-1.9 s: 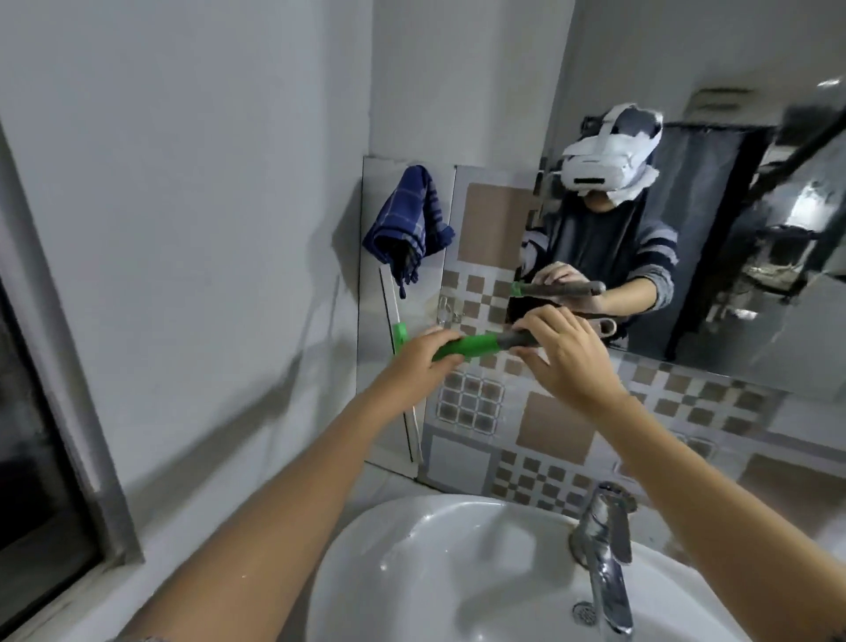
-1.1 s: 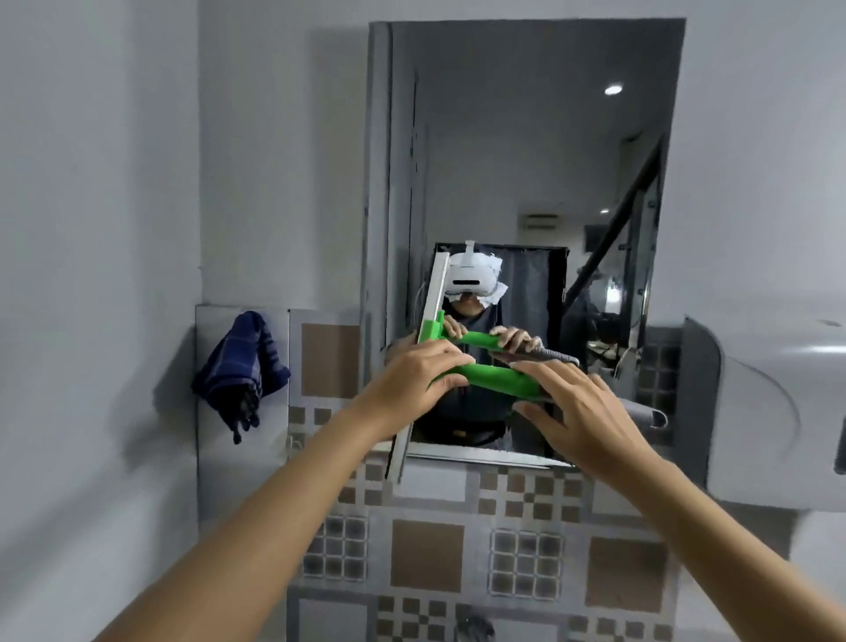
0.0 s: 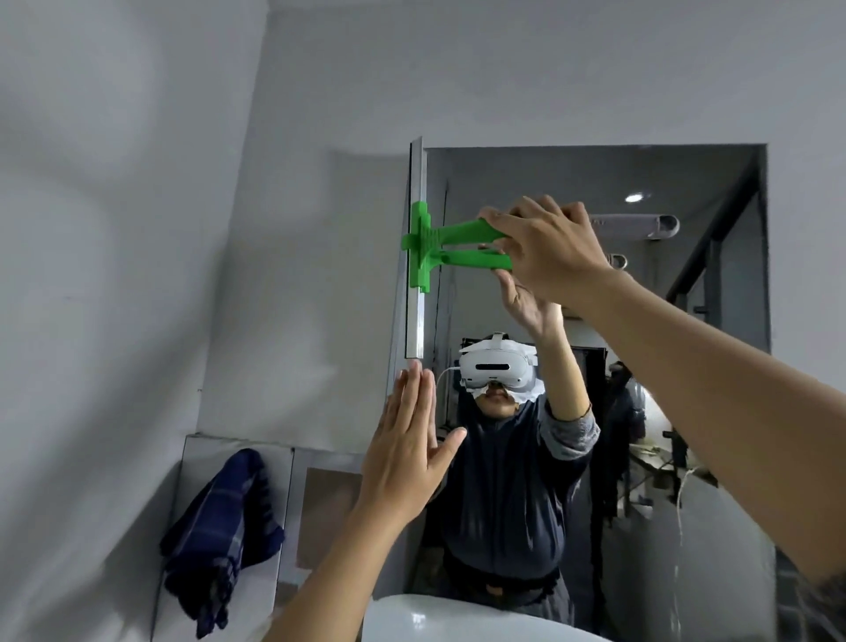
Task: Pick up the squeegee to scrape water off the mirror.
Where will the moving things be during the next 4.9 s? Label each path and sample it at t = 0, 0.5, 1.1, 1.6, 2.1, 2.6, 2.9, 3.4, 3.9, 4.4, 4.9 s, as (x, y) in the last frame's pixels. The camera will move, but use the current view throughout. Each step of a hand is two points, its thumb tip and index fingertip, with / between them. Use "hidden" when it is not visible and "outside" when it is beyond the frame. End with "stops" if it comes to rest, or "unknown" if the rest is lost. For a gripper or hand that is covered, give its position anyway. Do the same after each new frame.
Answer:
green and grey squeegee: (481, 230) (539, 233) (633, 240) (732, 278) (637, 322) (530, 294) (499, 299) (529, 319) (599, 311) (721, 323) (697, 401)
left hand: (464, 430)/(425, 368) (463, 430)/(425, 369) (463, 432)/(422, 367) (462, 433)/(424, 367) (460, 437)/(423, 369) (454, 438)/(422, 372) (449, 450)/(416, 385) (452, 482)/(417, 414) stops
right hand: (501, 232)/(481, 209) (565, 240)/(547, 207) (657, 249)/(645, 212) (746, 300)/(743, 297) (622, 328)/(635, 339) (521, 297)/(538, 306) (491, 318)/(518, 309) (535, 337)/(548, 295) (611, 322)/(607, 275) (744, 347)/(733, 305) (682, 425)/(692, 419)

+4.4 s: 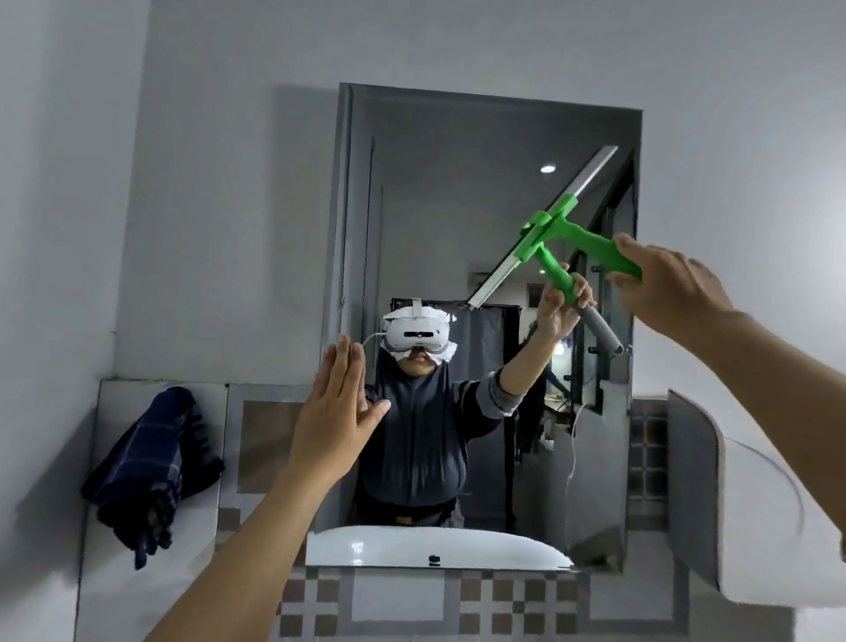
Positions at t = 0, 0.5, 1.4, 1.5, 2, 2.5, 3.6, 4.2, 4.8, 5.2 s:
green and grey squeegee: (600, 252) (581, 313) (423, 298) (411, 296) (415, 315) (450, 316) (589, 358) (599, 416) (553, 452) (461, 438)
left hand: (389, 403)/(351, 341) (385, 403)/(351, 342) (360, 418)/(341, 351) (371, 418)/(350, 350) (378, 428)/(346, 372) (381, 449)/(346, 397) (383, 452)/(345, 399) (378, 452)/(345, 400) (377, 453)/(343, 400) (332, 446)/(302, 390)
right hand: (614, 269)/(609, 237) (569, 331)/(577, 329) (408, 308)/(435, 307) (398, 311)/(426, 304) (418, 339)/(440, 301) (471, 328)/(467, 280) (608, 377)/(602, 330) (607, 436)/(613, 399) (536, 469)/(545, 476) (443, 435)/(442, 456)

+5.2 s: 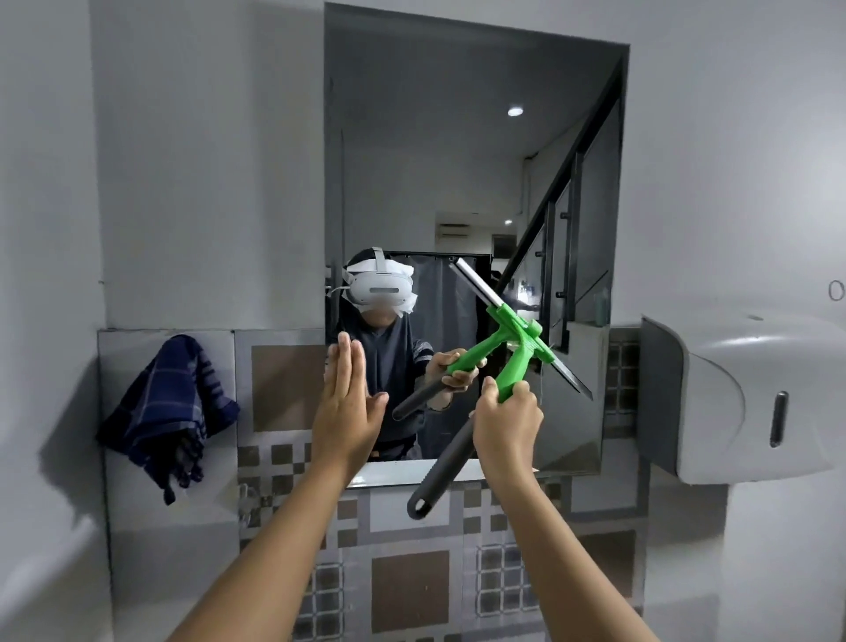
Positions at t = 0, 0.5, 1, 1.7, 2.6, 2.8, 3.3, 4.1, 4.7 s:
green and grey squeegee: (509, 377) (475, 329) (475, 327) (546, 331) (643, 434) (627, 448) (500, 464) (527, 476) (603, 509)
left hand: (383, 392)/(353, 340) (415, 416)/(391, 353) (423, 428)/(392, 375) (426, 438)/(385, 393) (413, 311)/(389, 269) (411, 316)/(390, 271) (406, 324)/(391, 271) (409, 332)/(393, 283) (411, 346)/(394, 301)
right hand: (492, 375)/(491, 394) (453, 341)/(484, 335) (482, 354)/(501, 315) (591, 369)/(576, 324) (640, 462)/(653, 424) (614, 474)/(632, 450) (476, 472)/(482, 492) (580, 535)/(563, 478) (602, 533)/(621, 496)

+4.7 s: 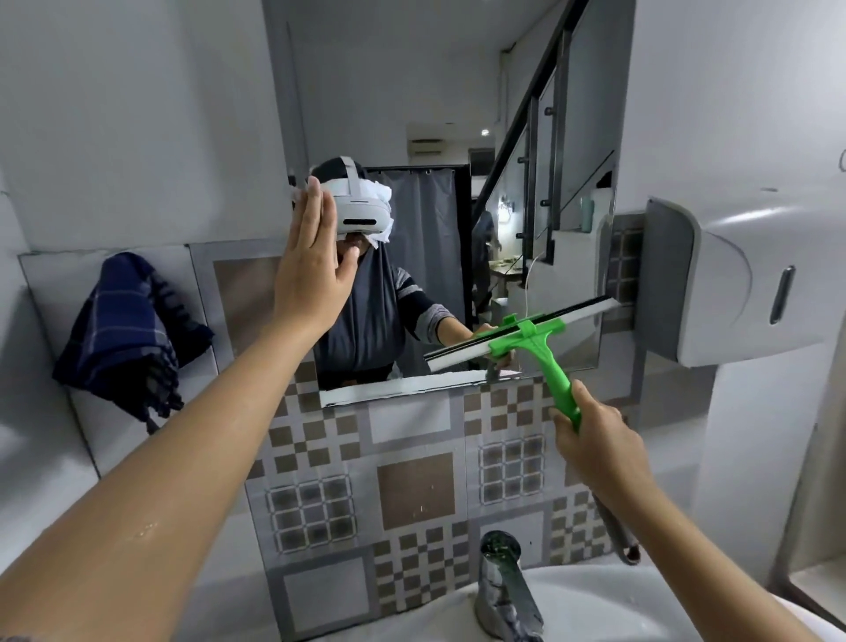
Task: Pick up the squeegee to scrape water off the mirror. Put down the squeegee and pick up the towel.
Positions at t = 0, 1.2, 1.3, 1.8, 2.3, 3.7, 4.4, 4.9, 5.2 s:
green and grey squeegee: (559, 385) (425, 453) (427, 471) (445, 439) (373, 430) (240, 608) (257, 583) (260, 532) (260, 532)
left hand: (351, 242)/(324, 189) (349, 321)/(339, 264) (348, 340)/(339, 282) (412, 447)/(424, 380) (347, 471)/(354, 418) outside/(235, 612) (269, 618)/(256, 586) (188, 541)/(185, 513) (31, 303)/(32, 276)
right hand: (558, 406)/(575, 371) (416, 477)/(424, 461) (419, 490)/(426, 479) (449, 463)/(434, 418) (398, 439)/(390, 371) (216, 601)/(246, 511) (238, 583)/(257, 500) (237, 507)/(243, 452) (188, 327)/(187, 289)

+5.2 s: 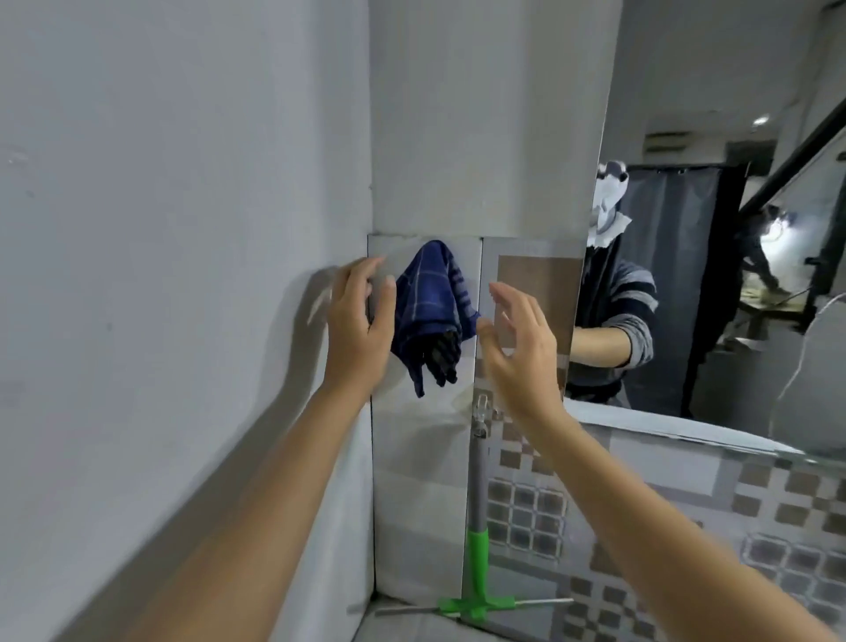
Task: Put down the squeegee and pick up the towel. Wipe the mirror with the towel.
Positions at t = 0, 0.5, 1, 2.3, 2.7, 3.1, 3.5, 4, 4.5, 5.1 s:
blue plaid towel: (431, 312) (430, 316) (449, 271) (713, 517) outside outside outside outside outside outside
left hand: (390, 275)/(390, 254) (431, 261)/(429, 231) (455, 221)/(441, 166) (735, 409)/(750, 368) (835, 532)/(796, 489) outside/(820, 288) outside outside outside outside
right hand: (481, 314)/(485, 280) (470, 280)/(450, 267) (486, 153)/(454, 158) (826, 492)/(808, 415) outside outside outside outside outside outside

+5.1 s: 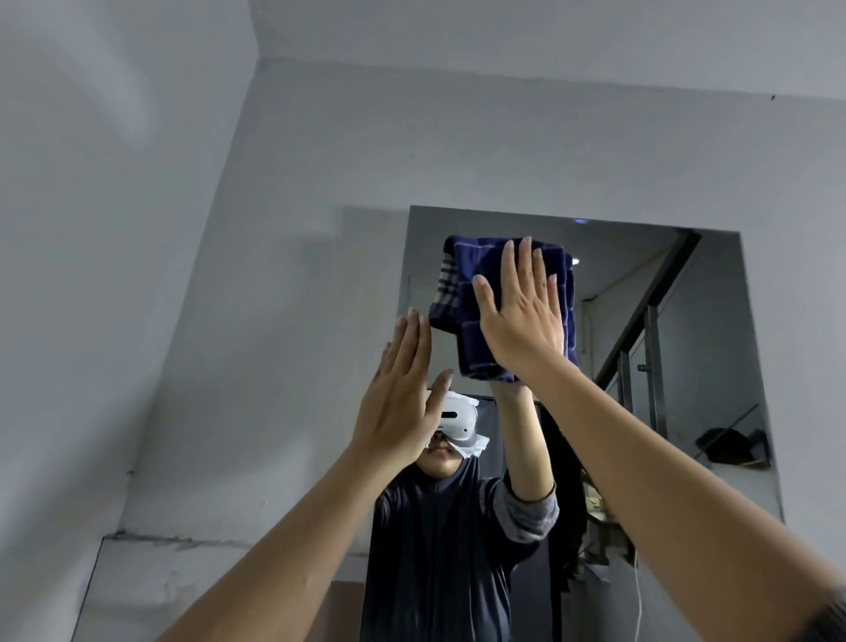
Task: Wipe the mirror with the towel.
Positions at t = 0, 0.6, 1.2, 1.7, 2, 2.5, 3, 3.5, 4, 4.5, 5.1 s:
blue plaid towel: (506, 307) (590, 271) (581, 320) (561, 368) (698, 413) (466, 435) (719, 498) (538, 561) outside outside outside
left hand: (453, 367)/(426, 312) (450, 382)/(420, 332) (448, 436)/(421, 379) (447, 465)/(418, 404) (451, 490)/(418, 422) (444, 618)/(410, 538) (444, 617)/(407, 537) (436, 416)/(427, 359) (443, 449)/(430, 391) (436, 506)/(427, 441) (435, 567)/(421, 495)
right hand: (479, 279)/(512, 239) (559, 252)/(589, 205) (555, 289)/(611, 265) (516, 385)/(503, 327) (667, 386)/(716, 356) (429, 443)/(441, 383) (680, 479)/(702, 420) (501, 526)/(548, 485) outside/(695, 573) outside outside

